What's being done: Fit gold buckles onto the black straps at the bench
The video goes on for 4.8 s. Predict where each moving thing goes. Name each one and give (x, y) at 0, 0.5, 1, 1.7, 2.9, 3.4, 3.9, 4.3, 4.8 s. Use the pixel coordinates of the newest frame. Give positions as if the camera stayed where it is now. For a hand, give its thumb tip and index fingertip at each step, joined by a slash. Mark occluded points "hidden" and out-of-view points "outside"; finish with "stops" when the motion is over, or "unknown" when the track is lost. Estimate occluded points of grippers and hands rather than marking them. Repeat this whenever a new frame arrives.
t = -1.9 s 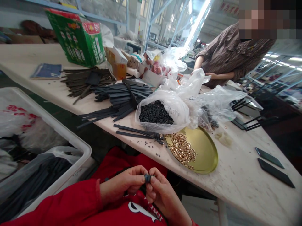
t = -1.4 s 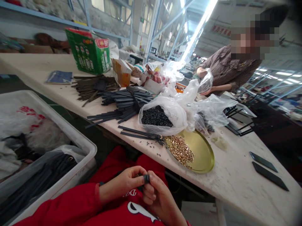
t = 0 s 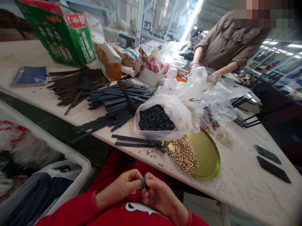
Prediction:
black strap with buckle: (143, 183) (141, 172) (141, 178) (142, 181) hidden hidden (139, 135) stops
black strap: hidden hidden hidden hidden hidden hidden hidden (114, 126) (140, 147)
left hand: (145, 182)/(141, 184) (143, 171)/(138, 175) (141, 172)/(136, 183) (144, 179)/(141, 181) (125, 101)/(122, 99) (117, 100)/(116, 97) (124, 99)/(122, 96) (115, 123)/(118, 124) (142, 150)/(144, 152)
right hand: (146, 181)/(148, 182) (142, 169)/(145, 172) (143, 174)/(145, 178) (153, 178)/(149, 173) unknown

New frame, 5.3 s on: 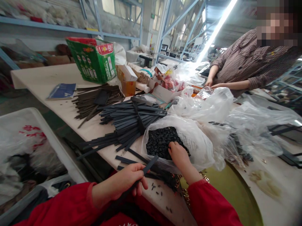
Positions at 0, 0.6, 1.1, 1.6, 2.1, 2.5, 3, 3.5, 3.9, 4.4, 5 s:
black strap: (138, 178) (145, 188) (146, 191) (141, 198) outside outside (121, 196) (117, 206) (137, 215) (148, 217) (147, 217)
small black keeper loop: hidden (171, 175) (160, 186) (157, 202) (153, 205) (154, 197) outside outside (150, 225) outside (155, 213)
left hand: (146, 175)/(150, 174) (147, 191)/(152, 193) (152, 198)/(150, 201) (158, 209)/(151, 208) (154, 210)/(143, 209) (153, 198)/(145, 202) (102, 140)/(102, 148) (90, 148)/(91, 155) (125, 193)/(129, 177) (145, 219)/(151, 217) (143, 222)/outside
right hand: (170, 149)/(168, 149) (173, 178)/(173, 174) (158, 199)/(155, 198) (159, 201)/(157, 201) (155, 207)/(153, 202) (156, 202)/(153, 204) outside outside outside (159, 223)/outside (159, 210)/(159, 214)

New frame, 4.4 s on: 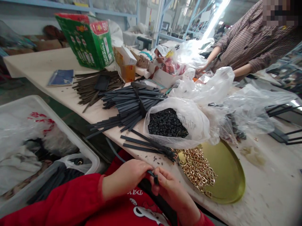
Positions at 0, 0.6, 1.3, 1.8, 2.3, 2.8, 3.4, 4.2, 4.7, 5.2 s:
black strap: (150, 173) (149, 173) (150, 171) (148, 173) (152, 174) (158, 164) (157, 169) (158, 163) (155, 166) (156, 172)
small black keeper loop: (156, 180) (156, 170) hidden hidden hidden hidden hidden hidden hidden hidden
gold buckle: hidden hidden hidden hidden hidden hidden hidden (174, 157) (159, 164) (155, 171)
left hand: (148, 175)/(153, 174) (146, 176)/(145, 186) (148, 173)/(146, 183) (145, 176)/(142, 186) (150, 176)/(148, 183) (154, 169)/(155, 169) (154, 173)/(153, 179) (159, 166)/(157, 171) (162, 170)/(159, 170) (157, 174)/(152, 176)
right hand: (159, 174)/(157, 179) (159, 167)/(159, 172) (158, 171)/(156, 166) (153, 174)/(151, 167) (154, 176)/(153, 170) (165, 167)/(162, 164) (186, 151)/(187, 150) (175, 160)/(174, 155) (161, 166)/(160, 167) (160, 172)/(159, 179)

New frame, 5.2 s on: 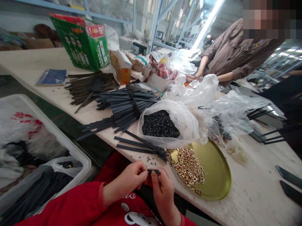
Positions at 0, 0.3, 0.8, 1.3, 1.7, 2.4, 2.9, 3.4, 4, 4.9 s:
black strap: (149, 171) (149, 169) (148, 151) (147, 148) (149, 158) (150, 167) (150, 165) (149, 181) (147, 174) (147, 187)
gold buckle: (149, 170) hidden hidden hidden hidden hidden (146, 164) hidden hidden hidden
small black keeper loop: hidden hidden hidden (158, 145) (155, 160) (152, 165) (153, 165) (151, 183) (148, 174) (148, 187)
left hand: (150, 173)/(145, 176) (150, 172)/(147, 171) (150, 153)/(149, 155) (151, 145)/(148, 150) (149, 160)/(147, 165) (151, 167)/(149, 172) (147, 172)/(151, 164) (150, 178)/(145, 173) (146, 178)/(147, 178) (150, 188)/(148, 188)
right hand: (153, 172)/(152, 179) (154, 167)/(152, 176) (167, 131)/(165, 131) (160, 144)/(158, 145) (155, 160)/(155, 159) (153, 166)/(152, 168) (150, 167)/(151, 169) (152, 178)/(149, 178) (152, 169)/(156, 173) (150, 183)/(153, 183)

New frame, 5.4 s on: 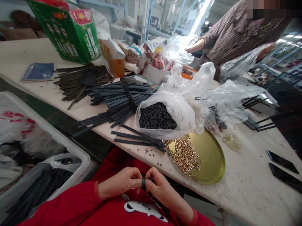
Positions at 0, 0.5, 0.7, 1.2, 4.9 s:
black strap: (143, 183) (143, 184) (144, 168) (147, 138) hidden
small black keeper loop: (143, 183) (145, 184) (147, 169) hidden hidden
left hand: (146, 183)/(142, 186) (142, 189)/(142, 196) (143, 167)/(141, 169) (146, 142)/(147, 136) (145, 145)/(142, 147)
right hand: (144, 182)/(147, 181) (147, 190)/(140, 181) (154, 167)/(150, 162) (154, 145)/(154, 139) (140, 162)/(141, 156)

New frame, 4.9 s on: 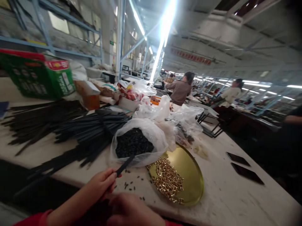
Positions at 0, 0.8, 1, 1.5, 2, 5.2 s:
black strap: (118, 172) (116, 175) (114, 181) (122, 191) (129, 190) hidden
small black keeper loop: hidden (142, 148) (137, 160) (129, 187) (134, 188) hidden
left hand: (121, 178)/(118, 182) (115, 180)/(119, 179) (115, 184)/(118, 186) (121, 195)/(124, 198) (128, 194)/(127, 197) unknown
right hand: (118, 204)/(119, 196) (142, 149)/(142, 149) (137, 159)/(140, 159) (134, 185)/(135, 187) (136, 193)/(137, 186) (160, 165)/(156, 161)

